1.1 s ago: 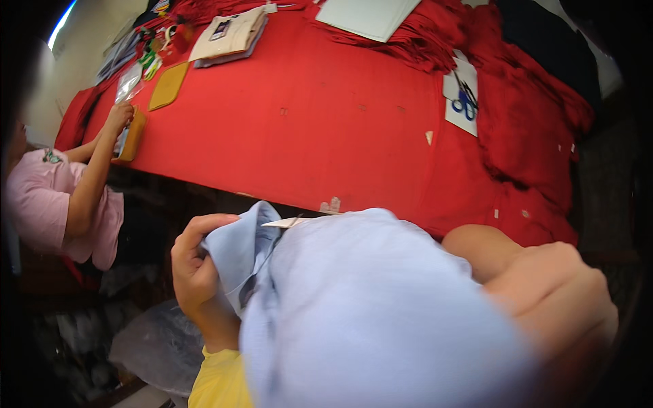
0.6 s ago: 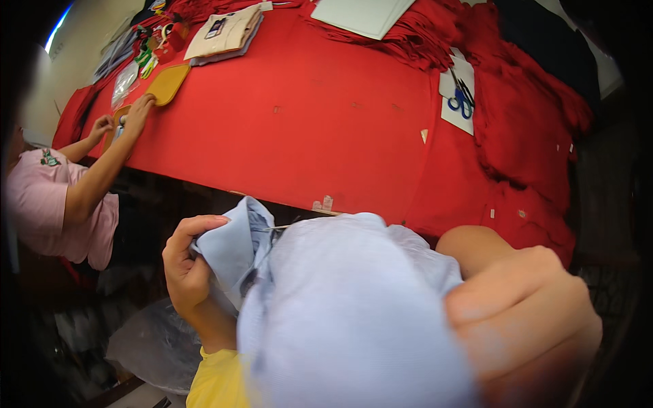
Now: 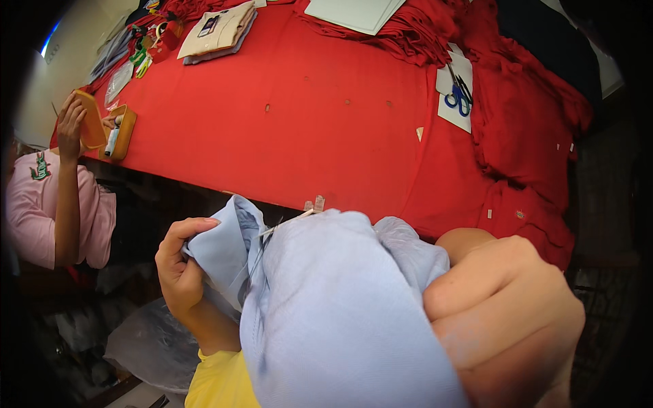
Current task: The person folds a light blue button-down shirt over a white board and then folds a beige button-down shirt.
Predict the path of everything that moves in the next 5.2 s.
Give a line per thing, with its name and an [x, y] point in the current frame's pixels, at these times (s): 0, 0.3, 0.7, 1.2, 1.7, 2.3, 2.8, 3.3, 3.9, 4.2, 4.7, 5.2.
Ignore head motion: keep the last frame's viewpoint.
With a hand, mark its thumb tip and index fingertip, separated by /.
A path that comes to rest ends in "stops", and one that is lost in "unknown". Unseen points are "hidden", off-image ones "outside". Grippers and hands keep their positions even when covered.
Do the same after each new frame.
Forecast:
light blue button-down shirt: [332, 301] [284, 237] [274, 219] [198, 293] [228, 297] [269, 249] [303, 233] [223, 261] [223, 261] [256, 269] [225, 276] [217, 290]
left hand: [205, 257]/[214, 228] [155, 249]/[154, 221] [128, 246]/[124, 228] [79, 316]/[77, 312] [90, 321]/[95, 316] [128, 261]/[123, 257] [196, 283]/[190, 251] [91, 254]/[89, 249] [106, 287]/[86, 274] [107, 268]/[101, 266] [81, 281]/[80, 274] [102, 288]/[98, 293]
right hand: [326, 367]/[276, 341] [382, 253]/[366, 189] [448, 169]/[448, 162] [406, 194]/[399, 181] [387, 214]/[384, 191] [447, 159]/[441, 165] [463, 133]/[475, 126] [413, 197]/[390, 190] [463, 161]/[453, 144] [459, 149]/[458, 146] [409, 196]/[409, 188] [499, 195]/[493, 187]

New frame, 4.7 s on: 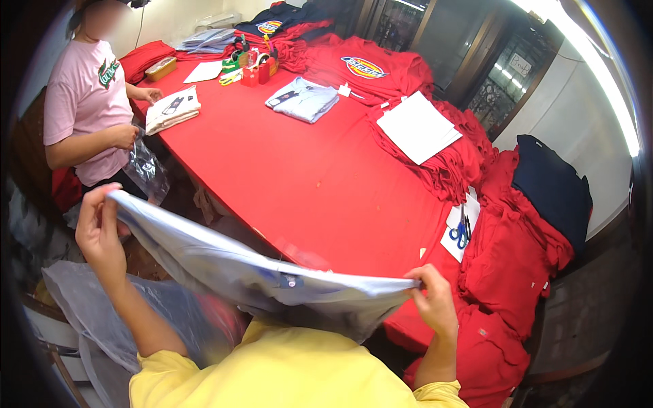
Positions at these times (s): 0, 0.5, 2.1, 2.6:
light blue button-down shirt: [270, 284] [278, 286] [294, 206] [295, 198]
left hand: [109, 195]/[113, 189] [125, 219]/[116, 220] [286, 157]/[284, 142] [280, 155]/[279, 142]
right hand: [409, 288]/[412, 282] [476, 293]/[472, 291] [370, 186]/[380, 179] [370, 187]/[374, 182]

